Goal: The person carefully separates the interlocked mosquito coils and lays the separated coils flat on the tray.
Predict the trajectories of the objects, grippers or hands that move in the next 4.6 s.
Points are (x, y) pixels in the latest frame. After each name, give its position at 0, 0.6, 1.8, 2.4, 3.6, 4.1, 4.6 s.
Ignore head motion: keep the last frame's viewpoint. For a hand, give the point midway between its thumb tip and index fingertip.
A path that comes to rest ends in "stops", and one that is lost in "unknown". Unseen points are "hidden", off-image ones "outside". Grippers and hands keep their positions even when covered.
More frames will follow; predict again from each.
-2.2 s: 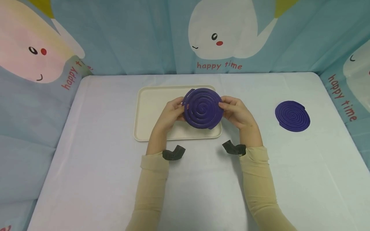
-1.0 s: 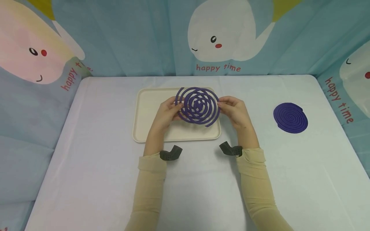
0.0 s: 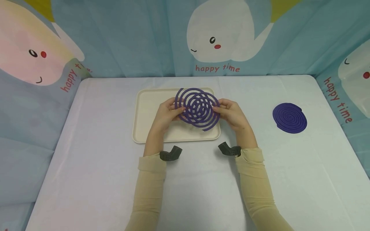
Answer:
purple spiral mosquito coil: (192, 106) (184, 104) (169, 102) (166, 104) (157, 103) stops
purple spiral mosquito coil: (202, 111) (207, 108) (200, 98) (198, 99) (198, 100) (198, 103) (198, 103)
left hand: (181, 103) (173, 103) (159, 102) (156, 104) (137, 100) (146, 99) (183, 102)
right hand: (210, 107) (214, 105) (204, 98) (206, 97) (208, 96) (218, 97) (248, 105)

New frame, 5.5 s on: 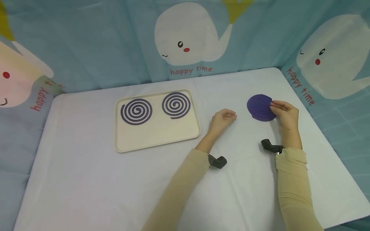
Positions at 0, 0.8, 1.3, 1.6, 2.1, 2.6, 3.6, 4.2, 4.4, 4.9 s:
purple spiral mosquito coil: (262, 108) (259, 108) (245, 107) (239, 107) (231, 106) (233, 109) (228, 106) (208, 101) (201, 101) (193, 105)
purple spiral mosquito coil: (262, 108) (259, 108) (245, 107) (239, 107) (231, 106) (233, 109) (228, 106) (208, 101) (201, 101) (193, 105)
left hand: (233, 115) (235, 117) (229, 114) (225, 113) (216, 110) (217, 112) (216, 111) (198, 103) (192, 102) (185, 104)
right hand: (270, 104) (273, 107) (259, 106) (253, 105) (244, 104) (243, 106) (235, 101) (213, 98) (206, 99) (194, 103)

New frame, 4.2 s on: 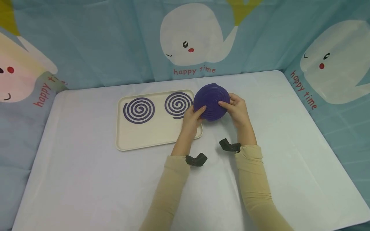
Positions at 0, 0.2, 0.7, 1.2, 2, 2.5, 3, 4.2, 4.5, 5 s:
purple spiral mosquito coil: (212, 102) (205, 102) (196, 105) (195, 106) (196, 108) (197, 109) (198, 108) (200, 107) (201, 107) (203, 103)
purple spiral mosquito coil: (212, 102) (205, 102) (196, 105) (195, 106) (196, 108) (197, 109) (198, 108) (200, 107) (201, 107) (203, 103)
left hand: (201, 104) (195, 102) (188, 104) (184, 103) (188, 107) (189, 106) (188, 104) (185, 103) (187, 105) (192, 105)
right hand: (217, 100) (210, 100) (197, 103) (196, 105) (197, 106) (198, 106) (199, 104) (203, 100) (204, 100) (207, 97)

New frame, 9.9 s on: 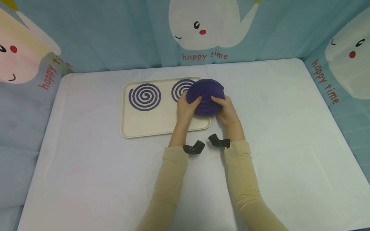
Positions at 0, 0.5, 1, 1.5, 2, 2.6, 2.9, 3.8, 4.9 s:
purple spiral mosquito coil: (205, 98) (206, 98) (208, 98) (210, 97) (209, 97) (211, 97) (206, 94) (204, 88) (204, 90)
right hand: (207, 94) (208, 93) (211, 90) (214, 91) (215, 91) (217, 89) (213, 90) (214, 89) (214, 92)

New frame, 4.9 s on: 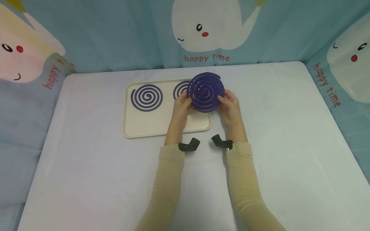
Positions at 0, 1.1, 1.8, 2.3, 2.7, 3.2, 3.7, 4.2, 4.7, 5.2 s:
purple spiral mosquito coil: (205, 92) (200, 92) (203, 96) (199, 95) (196, 94) (192, 94) (189, 92) (185, 93) (187, 92) (188, 91)
purple spiral mosquito coil: (207, 94) (202, 94) (204, 100) (203, 100) (205, 98) (201, 101) (205, 99) stops
left hand: (193, 93) (185, 89) (193, 95) (190, 94) (187, 95) (182, 92) (178, 91) (173, 91) (175, 89) (179, 89)

